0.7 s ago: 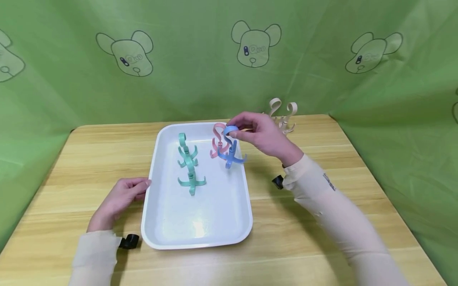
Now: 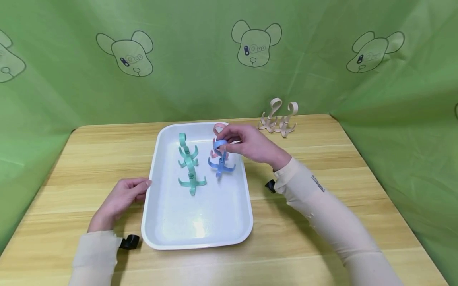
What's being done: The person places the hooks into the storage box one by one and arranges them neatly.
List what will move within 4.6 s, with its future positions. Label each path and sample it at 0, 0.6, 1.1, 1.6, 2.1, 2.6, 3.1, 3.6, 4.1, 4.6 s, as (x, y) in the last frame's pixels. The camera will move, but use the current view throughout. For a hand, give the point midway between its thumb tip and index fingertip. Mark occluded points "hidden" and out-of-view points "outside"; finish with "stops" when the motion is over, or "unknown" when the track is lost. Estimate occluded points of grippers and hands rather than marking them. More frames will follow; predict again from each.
right hand: (230, 145) (230, 152) (231, 153) (233, 150) (252, 133) (272, 119) (291, 109) (300, 105) (306, 100) (304, 106)

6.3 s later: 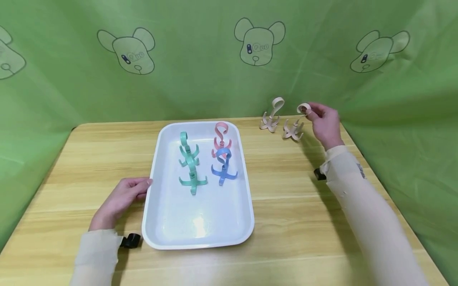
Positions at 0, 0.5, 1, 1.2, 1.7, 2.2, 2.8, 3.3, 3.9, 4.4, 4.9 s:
beige plastic hook: (296, 124) (296, 122) (293, 120) (292, 121) (285, 126) (276, 137) (267, 145) (257, 158) (238, 180) (215, 189) (200, 198)
right hand: (315, 108) (317, 104) (314, 101) (313, 102) (307, 104) (297, 112) (290, 119) (277, 134) (249, 160) (226, 171) (212, 178)

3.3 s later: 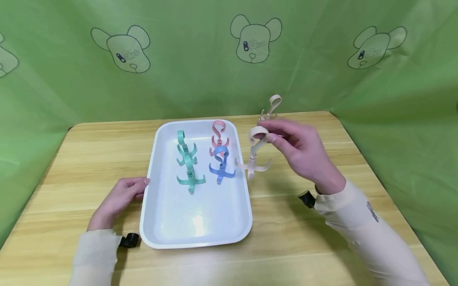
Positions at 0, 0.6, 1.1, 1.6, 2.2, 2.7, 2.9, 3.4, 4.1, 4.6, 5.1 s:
beige plastic hook: (253, 156) (234, 179) (211, 188) (197, 197) (195, 204) (192, 206) stops
right hand: (274, 132) (246, 158) (223, 170) (209, 177) (205, 188) (202, 192) (201, 193) (206, 191) (227, 170) (246, 149) (258, 140)

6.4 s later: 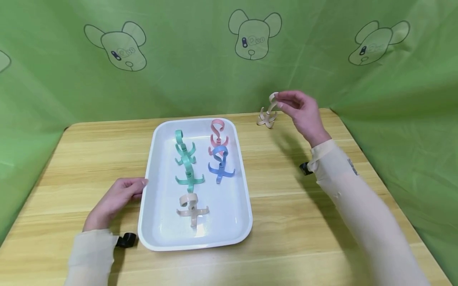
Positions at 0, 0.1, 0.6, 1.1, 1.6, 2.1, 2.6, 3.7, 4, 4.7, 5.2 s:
beige plastic hook: (269, 111) (269, 111) (269, 111) (269, 111) (270, 111) (271, 111) (273, 111) (282, 117) (279, 119) (273, 123) (267, 130)
right hand: (288, 101) (290, 100) (293, 97) (291, 97) (287, 104) (287, 103) (288, 102) (298, 104) (296, 106) (290, 110) (285, 114)

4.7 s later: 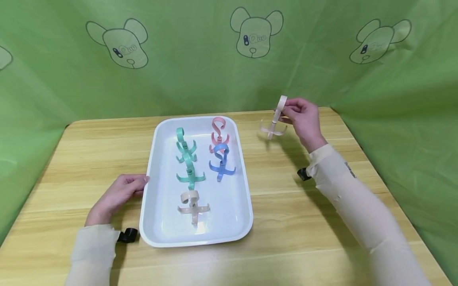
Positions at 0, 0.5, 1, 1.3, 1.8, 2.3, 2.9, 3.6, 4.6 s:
beige plastic hook: (275, 121) (269, 127) (265, 135) (261, 139) (255, 148) (246, 159) (236, 171) (229, 187) (229, 194)
right hand: (291, 108) (286, 112) (282, 118) (277, 122) (272, 130) (262, 140) (251, 154) (242, 171) (240, 178)

